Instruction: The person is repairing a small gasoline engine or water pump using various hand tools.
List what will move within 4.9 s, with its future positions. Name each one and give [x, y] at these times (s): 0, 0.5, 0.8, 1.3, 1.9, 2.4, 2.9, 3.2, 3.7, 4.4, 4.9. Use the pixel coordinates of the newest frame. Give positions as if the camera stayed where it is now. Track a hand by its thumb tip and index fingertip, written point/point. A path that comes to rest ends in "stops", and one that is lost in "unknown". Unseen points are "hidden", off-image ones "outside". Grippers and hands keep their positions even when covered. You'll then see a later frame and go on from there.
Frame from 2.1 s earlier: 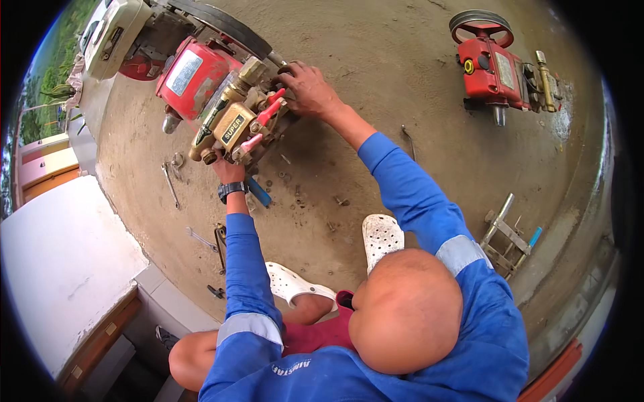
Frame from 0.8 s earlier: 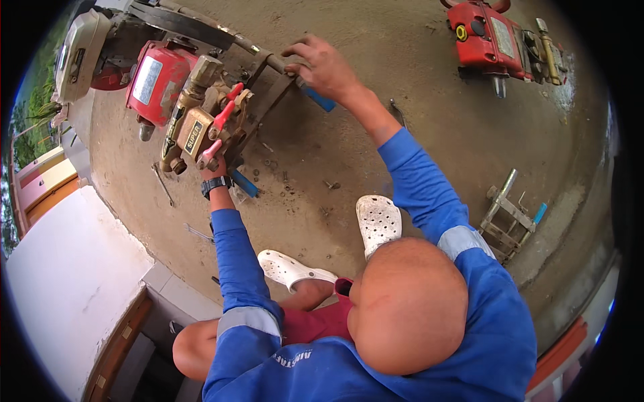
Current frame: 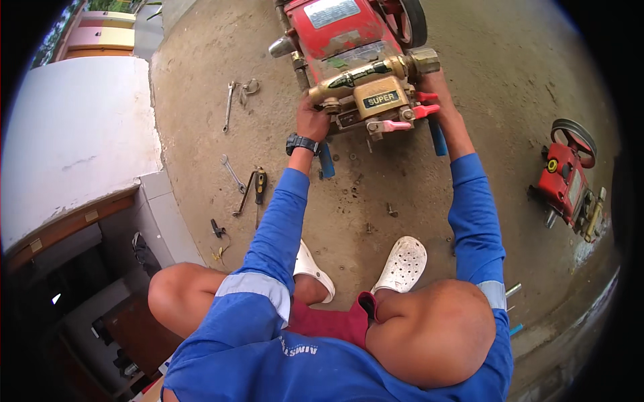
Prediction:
large silver combination wrench: [228, 107] [214, 111] [231, 113] [326, 173] [402, 128] [403, 100] [471, 101] [397, 118] [375, 114] [404, 103] [407, 76]
left hand: [330, 105]/[329, 94] [223, 111]/[210, 107] [229, 122]/[223, 114] [324, 192]/[326, 186] [329, 114]/[311, 97] [333, 116]/[318, 103] [336, 119]/[322, 106] [336, 119]/[322, 109] [334, 117]/[321, 104] stops
right hand: [405, 79]/[402, 66] [391, 76]/[386, 60] [410, 94]/[407, 79] [325, 180]/[332, 173] [400, 109]/[389, 115] [395, 85]/[391, 96] [464, 94]/[461, 91] [397, 103]/[396, 110] [379, 100]/[379, 106] [399, 90]/[396, 99] [411, 75]/[412, 78]

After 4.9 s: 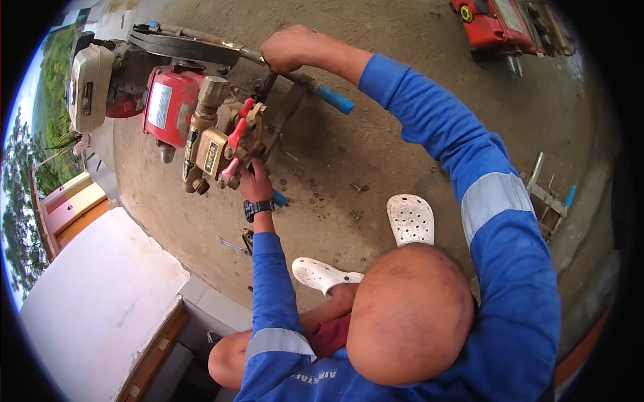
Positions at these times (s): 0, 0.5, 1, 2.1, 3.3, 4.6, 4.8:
large silver combination wrench: [281, 68] [347, 42] [355, 43] stops
left hand: [259, 151]/[244, 148] [263, 151]/[248, 147] [261, 148]/[246, 145] [259, 150]/[248, 147] [274, 151]/[247, 135] [151, 143]/[147, 137] [95, 124]/[81, 131]
right hand: [281, 65]/[287, 65] [305, 42]/[304, 36] [272, 77]/[261, 72] [267, 81]/[257, 78] [306, 96]/[265, 69] [310, 94]/[275, 64] [300, 101]/[275, 79]

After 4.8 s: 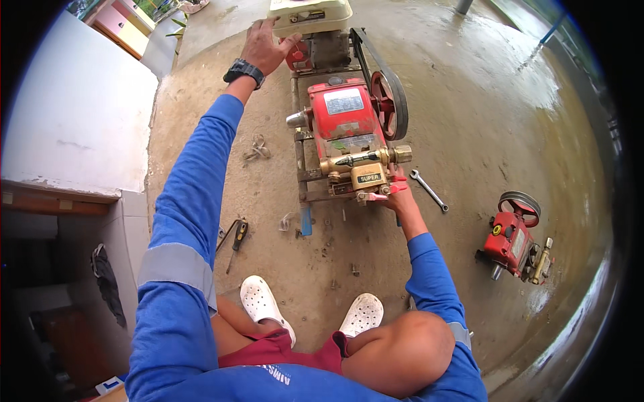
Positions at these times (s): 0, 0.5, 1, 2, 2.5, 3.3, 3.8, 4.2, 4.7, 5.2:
left hand: [295, 33]/[280, 16] [322, 20]/outside [300, 1]/outside [257, 13]/[275, 17] [291, 44]/[300, 48] [280, 74]/[286, 75] [328, 81]/[329, 74] [323, 76]/[323, 74] [343, 72]/[338, 70] [350, 68]/[348, 72]
right hand: [372, 189]/[377, 163] [379, 190]/[385, 161] [382, 194]/[384, 163] [387, 170]/[392, 164] [394, 175]/[399, 168] [385, 172]/[389, 165] [386, 172]/[392, 170] [384, 179]/[397, 169] [382, 178]/[397, 167] [384, 185]/[396, 171]

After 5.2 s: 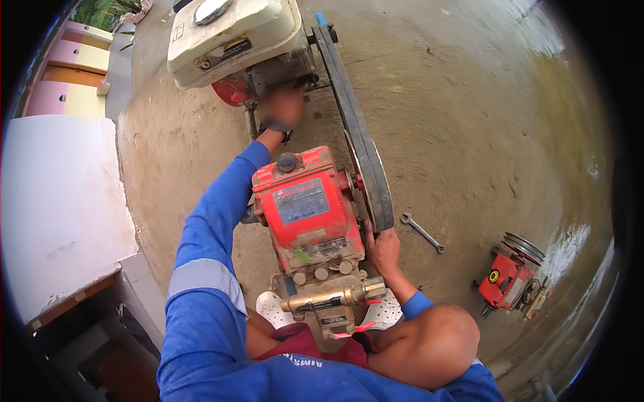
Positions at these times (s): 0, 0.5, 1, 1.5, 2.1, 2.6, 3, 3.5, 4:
left hand: [307, 82]/[306, 84] [309, 90]/[302, 86] [285, 101]/[272, 87] [273, 120]/[271, 108] [279, 164]/[275, 143] [274, 147]/[276, 136] [167, 37]/[187, 38] [196, 18]/[215, 9] [185, 25]/[210, 18]
right hand: [368, 228]/[382, 209] [367, 222]/[377, 214] [367, 221]/[379, 210] [365, 214]/[381, 203] [364, 218]/[353, 211] [353, 230]/[349, 214] [429, 195]/[415, 182] outside outside

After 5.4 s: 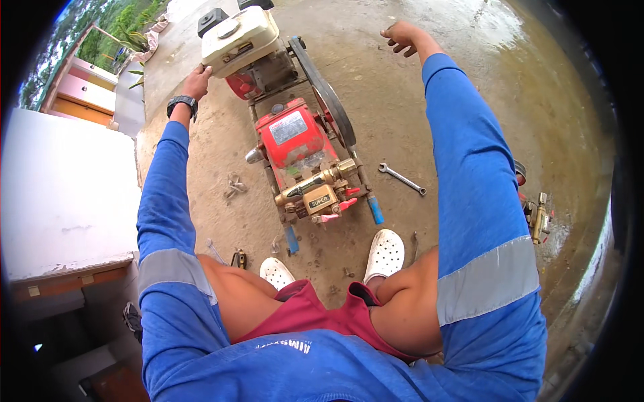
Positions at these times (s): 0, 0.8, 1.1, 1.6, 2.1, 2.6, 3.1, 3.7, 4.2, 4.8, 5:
left hand: [208, 63]/[205, 61] [211, 72]/[207, 70] [213, 71]/[207, 67] [218, 78]/[207, 70] [261, 114]/[253, 110] [271, 121]/[261, 113] [274, 117]/[265, 108] [272, 111]/[276, 108] [277, 106]/[278, 111] [281, 104]/[280, 111] [276, 108]/[276, 112]
right hand: [379, 28]/[383, 32] [371, 31]/[377, 35] [370, 32]/[376, 34] [384, 35]/[391, 32] [369, 87]/[371, 82] [346, 179]/[349, 178] [314, 221]/[314, 222] [323, 235]/[320, 232] [323, 230]/[318, 224] [326, 231]/[321, 226] [321, 232]/[317, 224]

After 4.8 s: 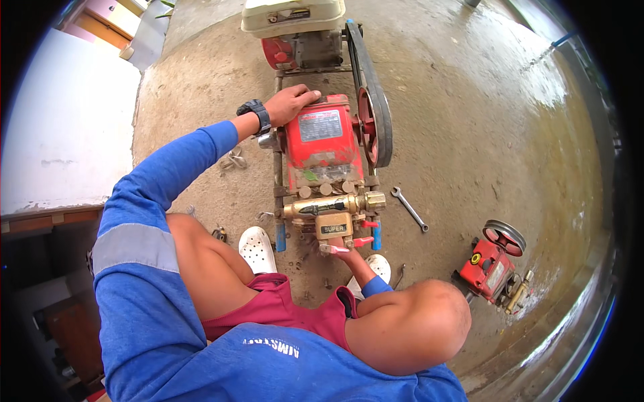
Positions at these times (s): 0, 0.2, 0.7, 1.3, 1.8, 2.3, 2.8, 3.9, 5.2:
left hand: [315, 92]/[310, 97] [308, 94]/[304, 97] [310, 93]/[308, 97] [314, 92]/[310, 96] [314, 91]/[308, 97] [306, 96]/[306, 98] [303, 92]/[305, 92] [305, 88]/[311, 91] [284, 83]/[288, 80]
right hand: [315, 235]/[311, 227] [310, 235]/[308, 224] [310, 236]/[307, 230] [311, 237]/[307, 237] [314, 233]/[311, 231] [309, 237]/[306, 234] [305, 232]/[301, 228] [312, 237]/[308, 236] [301, 227]/[304, 228]

